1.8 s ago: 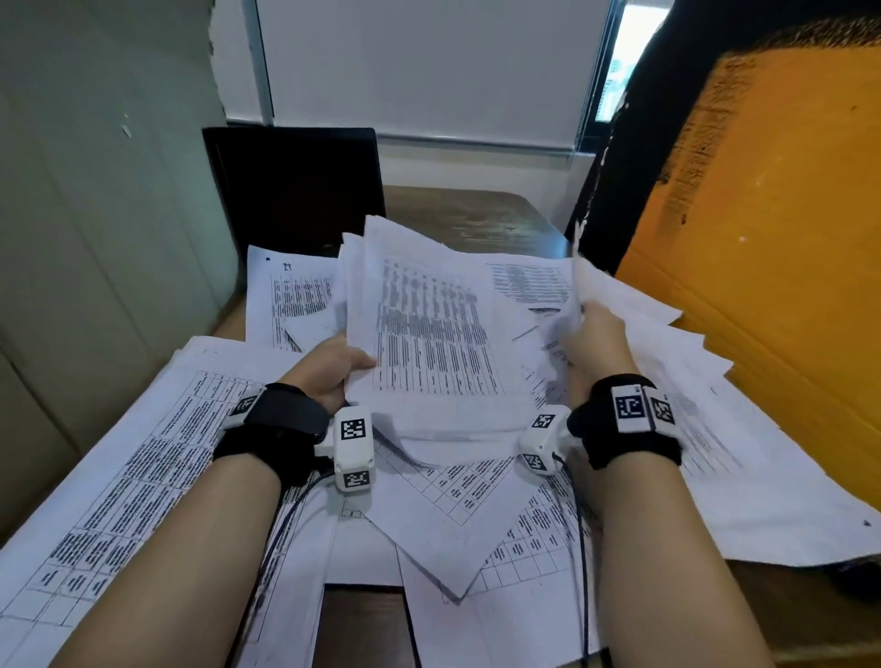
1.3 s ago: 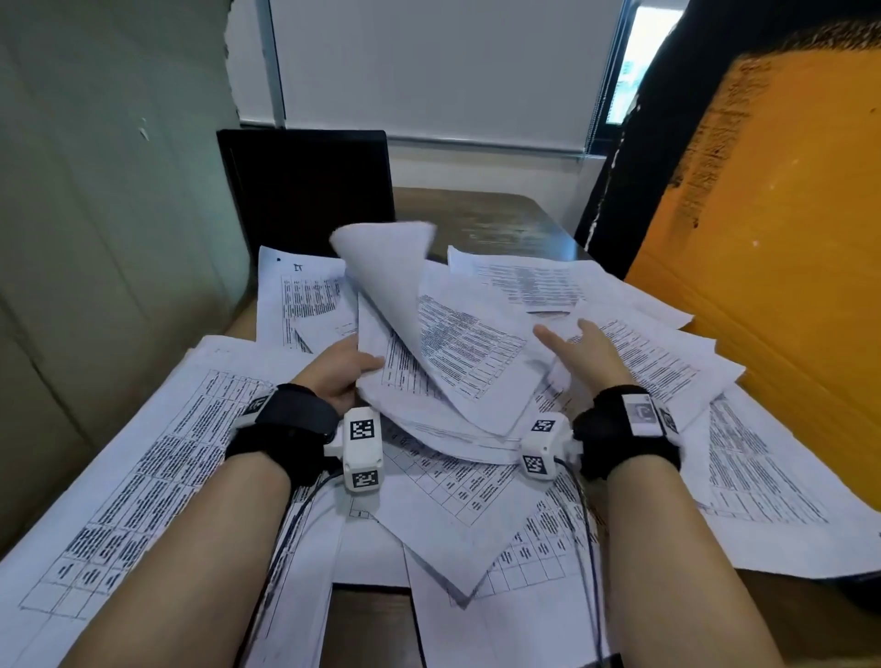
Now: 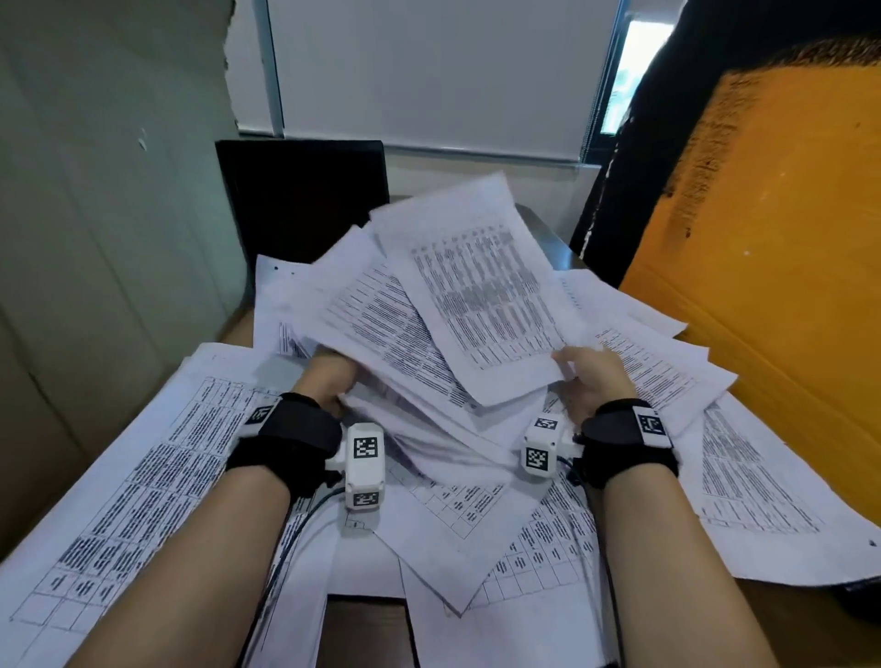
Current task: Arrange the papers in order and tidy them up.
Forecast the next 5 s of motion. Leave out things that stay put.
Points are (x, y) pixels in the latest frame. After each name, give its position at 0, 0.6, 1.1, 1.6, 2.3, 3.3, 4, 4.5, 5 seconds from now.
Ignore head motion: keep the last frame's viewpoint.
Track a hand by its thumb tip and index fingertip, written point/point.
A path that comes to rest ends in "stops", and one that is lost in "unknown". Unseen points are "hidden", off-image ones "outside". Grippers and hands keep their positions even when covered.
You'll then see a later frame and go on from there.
bundle of printed papers: (406, 351) (433, 357) (443, 368) (483, 297) (539, 244) (525, 305) (522, 306) (516, 307) (523, 290)
printed table sheet: (479, 289) (433, 353) hidden hidden hidden hidden hidden hidden hidden
left hand: (372, 367)/(374, 345) (377, 362)/(360, 339) (393, 372)/(376, 335) (393, 283)/(385, 261) (474, 87)/(447, 91) (472, 300)/(478, 296) (464, 290)/(469, 280) (459, 294)/(464, 284) (460, 226)/(439, 216)
right hand: (554, 359)/(558, 352) (517, 384)/(521, 373) (517, 391)/(521, 394) (542, 311)/(545, 284) (624, 120)/(631, 99) (618, 154)/(586, 50) (574, 166)/(576, 127) (599, 192)/(592, 188) (582, 242)/(578, 232)

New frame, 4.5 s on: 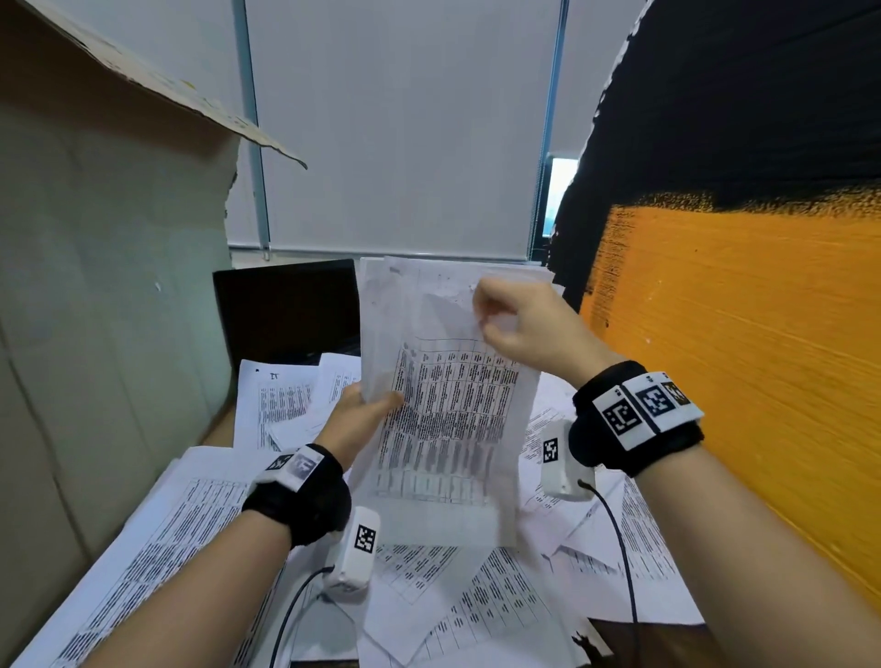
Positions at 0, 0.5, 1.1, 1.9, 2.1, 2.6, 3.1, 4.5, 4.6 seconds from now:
bundle of printed papers: (443, 402) (448, 388) (463, 386) (391, 414) (377, 411) (413, 461) (409, 472) (434, 508) (431, 515)
printed table sheet: (420, 581) (420, 581) (420, 581) (420, 581) (417, 528) (559, 303) (395, 450) hidden hidden
few printed sheets: (560, 446) (560, 446) (560, 446) (560, 446) (560, 446) (560, 446) (560, 446) (463, 390) (438, 430)
left hand: (403, 392)/(408, 384) (397, 345)/(384, 336) (404, 375)/(401, 389) (358, 452)/(363, 445) (354, 458)/(362, 452) (364, 472)/(360, 476) (352, 454)/(350, 466) (360, 461)/(359, 468) (358, 444)/(367, 469)
right hand: (489, 321)/(481, 320) (484, 354)/(487, 343) (483, 412)/(493, 398) (511, 496)/(520, 511) (460, 528)/(465, 533) (624, 318)/(627, 342) (453, 451)/(466, 458) (511, 413)/(512, 418) (488, 442)/(496, 454)

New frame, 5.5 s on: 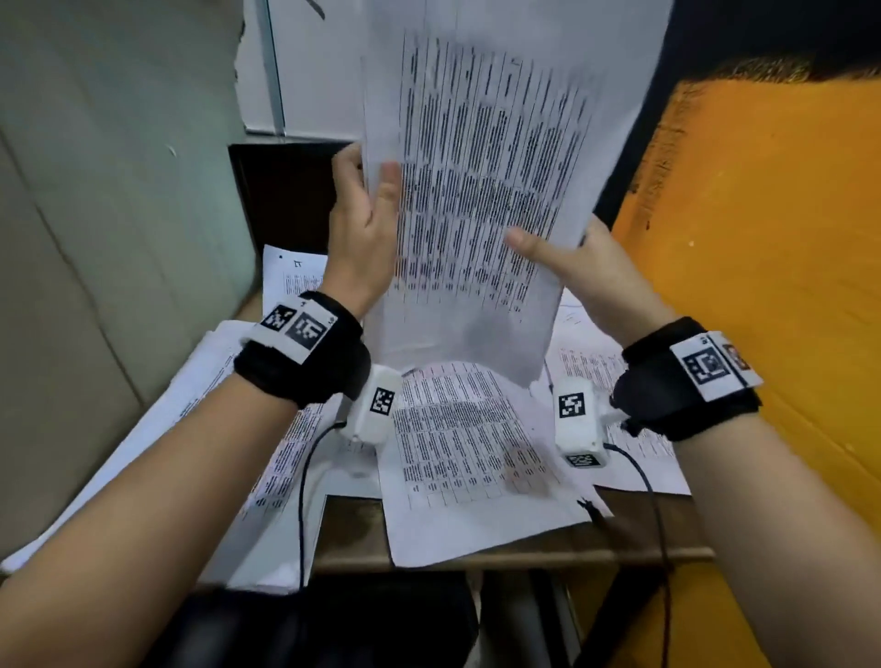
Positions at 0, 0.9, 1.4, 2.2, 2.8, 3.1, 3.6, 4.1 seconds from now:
bundle of printed papers: (489, 186) (443, 286) (236, 441) hidden hidden hidden hidden hidden
printed sheaf with torn corner: (468, 448) (468, 448) (468, 448) (487, 387) (421, 337) (429, 362) (437, 380) (405, 362)
printed sheet with punched hole: (606, 406) (606, 406) (606, 406) (606, 406) (606, 406) (592, 385) (600, 376) (441, 288)
left hand: (384, 167)/(376, 160) (363, 231)/(350, 223) (327, 184)/(332, 182) (373, 316)/(385, 314) (377, 353)/(384, 347) (383, 366)/(376, 358) (385, 372)/(400, 353) (380, 346)/(394, 337)
right hand: (500, 223)/(512, 199) (468, 318)/(475, 318) (265, 429)/(278, 429) (534, 367)/(539, 378) (558, 449)/(589, 454) (561, 455)/(574, 438) (551, 417)/(569, 399) (426, 338)/(424, 333)

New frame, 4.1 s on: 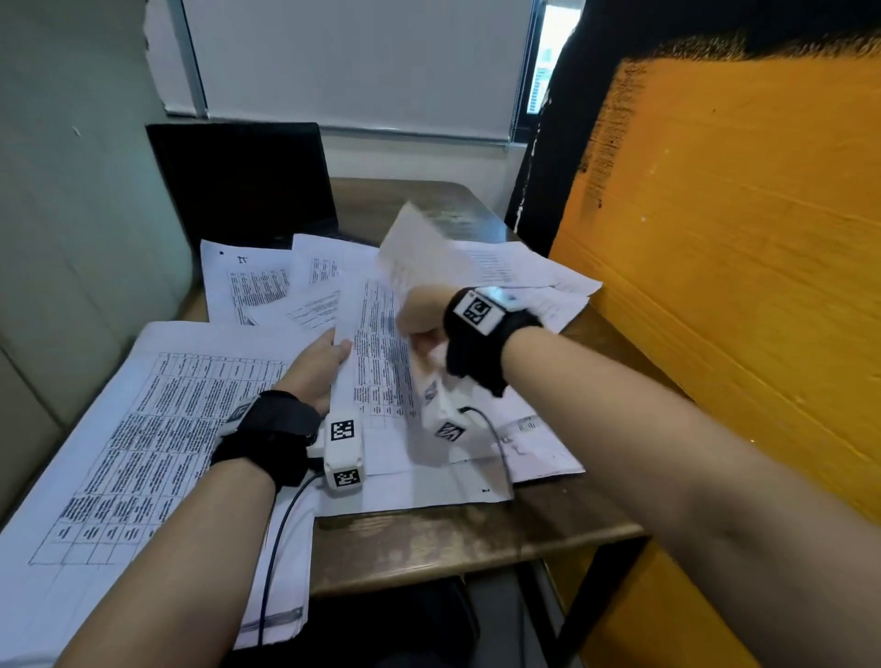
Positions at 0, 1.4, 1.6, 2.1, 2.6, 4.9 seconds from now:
printed sheaf with torn corner: (385, 358) (378, 307) (399, 345) (419, 373) (405, 340) hidden
printed table sheet: (530, 434) (610, 262) (616, 208) (425, 369) hidden hidden
left hand: (352, 343)/(364, 332) (348, 348)/(333, 343) (353, 358)/(339, 349) (378, 356)/(382, 355) (360, 356)/(357, 332) unknown
right hand: (402, 331)/(399, 326) (652, 260)/(653, 248) (649, 247)/(632, 256) (453, 359)/(455, 363) (476, 326)/(461, 319) (451, 357)/(466, 351)

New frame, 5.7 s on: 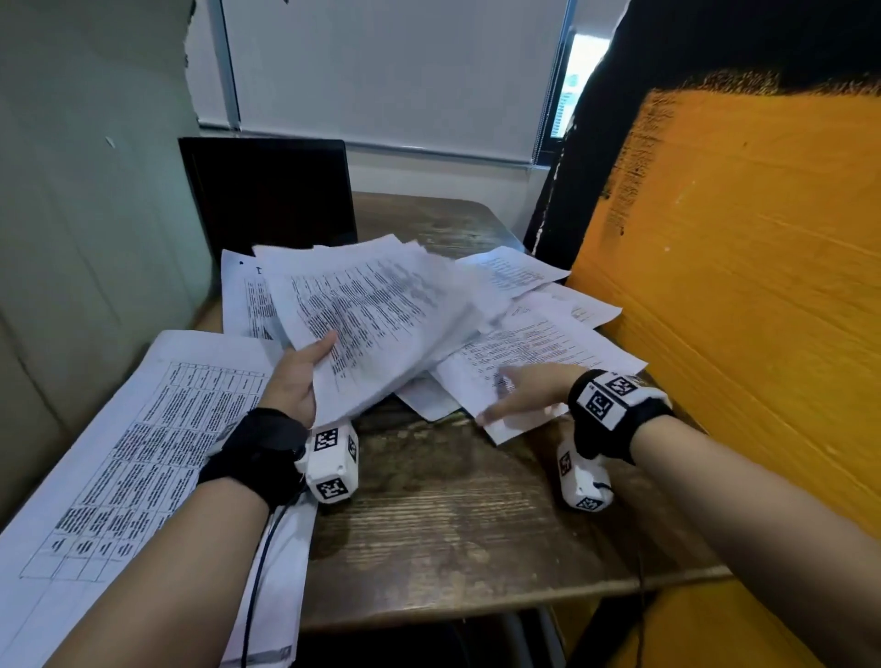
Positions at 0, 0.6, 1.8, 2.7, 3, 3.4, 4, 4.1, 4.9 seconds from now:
thick stack of printed papers: (145, 468) (145, 468) (145, 468) (145, 468) (145, 468) (214, 505) (155, 558) (149, 560) (364, 505)
printed sheaf with torn corner: (379, 317) (420, 383) (468, 292) (463, 295) (434, 273) (476, 400) (281, 458) (250, 461) (370, 459)
handwritten paper sheet: (537, 358) (516, 325) hidden hidden hidden hidden hidden hidden hidden
left hand: (337, 337)/(344, 326) (372, 390)/(384, 369) (388, 308)/(374, 278) (391, 171)/(362, 183) (384, 236)/(380, 238) (258, 363)/(226, 373) (190, 370)/(176, 382) (197, 371)/(171, 387) (259, 435)/(254, 442)
right hand: (478, 414)/(502, 382) (564, 341)/(556, 348) (509, 328)/(507, 311) (500, 263)/(505, 237) (465, 328)/(467, 304) (506, 415)/(512, 409) (354, 445)/(358, 449) (321, 449)/(321, 446) (436, 435)/(438, 426)

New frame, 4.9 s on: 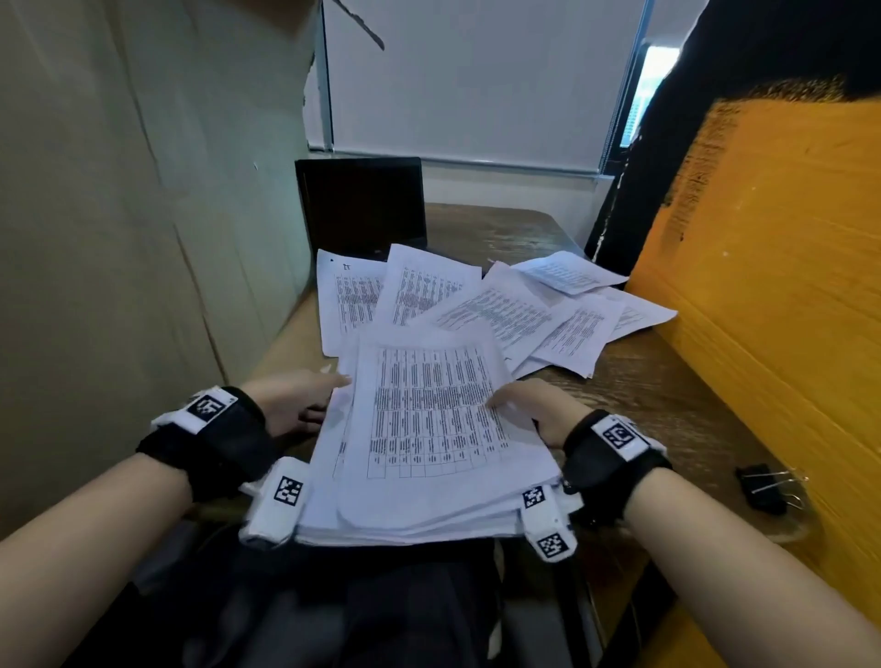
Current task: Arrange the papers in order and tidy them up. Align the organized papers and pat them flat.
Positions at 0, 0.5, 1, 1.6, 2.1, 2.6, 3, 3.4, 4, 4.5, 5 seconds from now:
thick stack of printed papers: (424, 434) (445, 295) (489, 290) (524, 309) (542, 333) (551, 330) (551, 326) (542, 349) (542, 335) (539, 331) (581, 264)
left hand: (347, 386)/(344, 390) (358, 289)/(358, 275) (429, 263)/(420, 260) (410, 314)/(428, 304) (409, 304)/(410, 281) (410, 283)/(420, 262) (404, 276)/(410, 244) (433, 335)/(432, 311) (449, 318)/(438, 310) (433, 305)/(432, 303) (475, 210)/(464, 203)
right hand: (484, 399)/(487, 394) (483, 319)/(490, 285) (509, 263)/(519, 246) (634, 315)/(621, 301) (641, 338)/(636, 318) (655, 343)/(670, 331) (656, 336)/(671, 321) (655, 361)/(657, 353) (700, 329)/(707, 269) (646, 326)/(656, 279) (647, 301)/(653, 291)

